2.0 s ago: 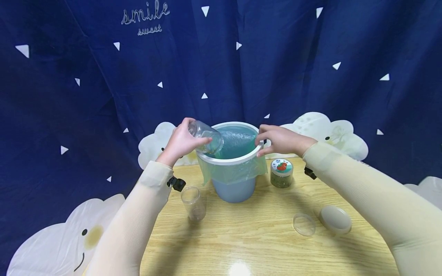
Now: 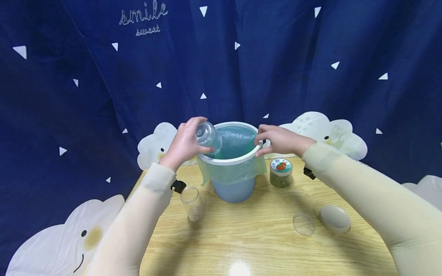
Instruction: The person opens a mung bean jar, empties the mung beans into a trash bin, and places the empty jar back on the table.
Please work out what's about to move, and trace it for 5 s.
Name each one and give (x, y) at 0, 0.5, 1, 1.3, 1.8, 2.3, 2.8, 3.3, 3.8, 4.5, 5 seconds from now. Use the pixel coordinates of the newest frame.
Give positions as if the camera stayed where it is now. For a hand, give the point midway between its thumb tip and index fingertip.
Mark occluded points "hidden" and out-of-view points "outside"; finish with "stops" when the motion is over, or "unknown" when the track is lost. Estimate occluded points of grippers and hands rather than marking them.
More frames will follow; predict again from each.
clear empty plastic jar: (209, 138) (209, 138) (210, 136) (210, 137) (211, 137) (212, 138) (211, 136) (208, 133) (207, 134) (202, 135) (199, 137)
left hand: (212, 135) (213, 134) (210, 128) (212, 126) (214, 125) (216, 126) (211, 126) (204, 126) (200, 128) (194, 131) (192, 134)

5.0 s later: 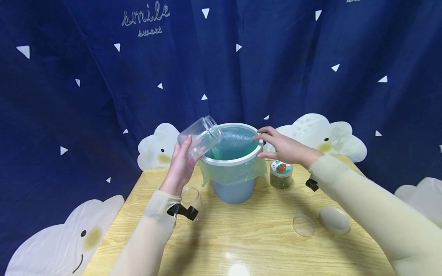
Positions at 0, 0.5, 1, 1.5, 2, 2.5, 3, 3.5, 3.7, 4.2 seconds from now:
clear empty plastic jar: (200, 138) (198, 146) (197, 157) (203, 173) (211, 190) (214, 200) (217, 210) (220, 219) stops
left hand: (193, 135) (193, 142) (191, 156) (204, 172) (212, 190) (217, 200) (219, 207) (224, 217) stops
right hand: (257, 148) (267, 150) (284, 163) (294, 175) (302, 184) (304, 193) (305, 200) (301, 208) (300, 210) (300, 212)

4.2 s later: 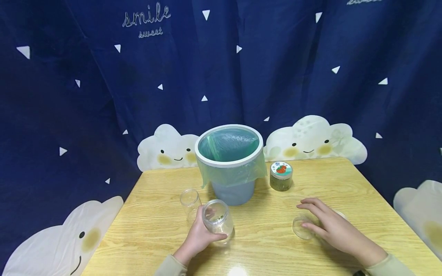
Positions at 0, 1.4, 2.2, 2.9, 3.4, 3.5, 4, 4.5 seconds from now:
left hand: (222, 221) (221, 224) (216, 216) (220, 208) (230, 197) (233, 195) (242, 193) (249, 196)
right hand: (300, 214) (303, 217) (303, 217) (303, 210) (298, 199) (297, 197) (295, 184) (288, 177)

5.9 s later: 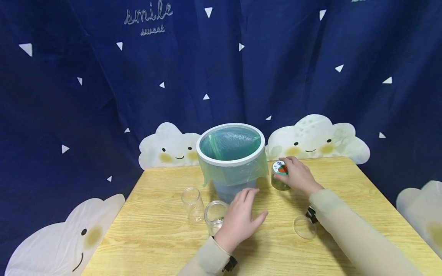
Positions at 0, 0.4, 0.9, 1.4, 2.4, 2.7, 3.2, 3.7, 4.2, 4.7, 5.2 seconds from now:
small jar of mung beans: (282, 178) (282, 178) (282, 178) (281, 178) (283, 174) (286, 172) (287, 172) (286, 174) (283, 180) (275, 185) (265, 189)
jar lid with orange fruit picture: (282, 168) (282, 168) (283, 168) (282, 168) (284, 163) (287, 162) (288, 161) (287, 162) (284, 167) (276, 172) (267, 178)
left hand: (265, 200) (266, 202) (266, 203) (266, 203) (260, 197) (259, 196) (255, 194) (251, 191) (251, 192) (253, 191) (259, 189)
right hand: (278, 167) (278, 167) (279, 168) (279, 168) (282, 163) (284, 162) (285, 161) (283, 163) (280, 168) (270, 174) (261, 179)

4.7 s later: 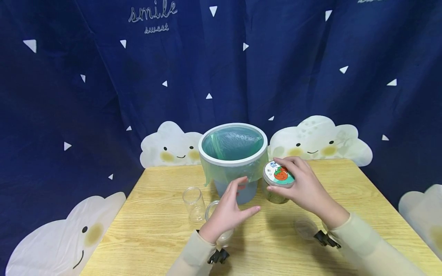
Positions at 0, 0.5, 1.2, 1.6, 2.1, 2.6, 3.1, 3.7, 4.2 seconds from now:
small jar of mung beans: (278, 186) (268, 190) (261, 199) (260, 202) (261, 208) (261, 222) (263, 231) (263, 238) (263, 237)
jar lid with orange fruit picture: (279, 173) (270, 179) (264, 190) (264, 193) (266, 200) (267, 216) (268, 225) (269, 231) (271, 230)
left hand: (255, 192) (261, 190) (265, 199) (265, 201) (264, 208) (265, 221) (268, 232) (268, 241) (267, 239)
right hand: (273, 174) (263, 180) (256, 191) (256, 194) (258, 201) (258, 216) (259, 223) (260, 231) (261, 230)

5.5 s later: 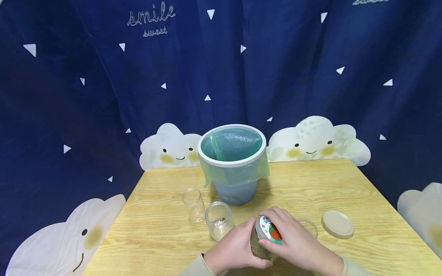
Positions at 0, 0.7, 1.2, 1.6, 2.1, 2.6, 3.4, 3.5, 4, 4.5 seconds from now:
left hand: (271, 241) (270, 245) (268, 245) (265, 238) stops
right hand: (259, 227) (256, 232) (255, 235) (261, 225) (261, 230) (262, 233) (268, 241) (267, 241) (262, 228) (262, 229)

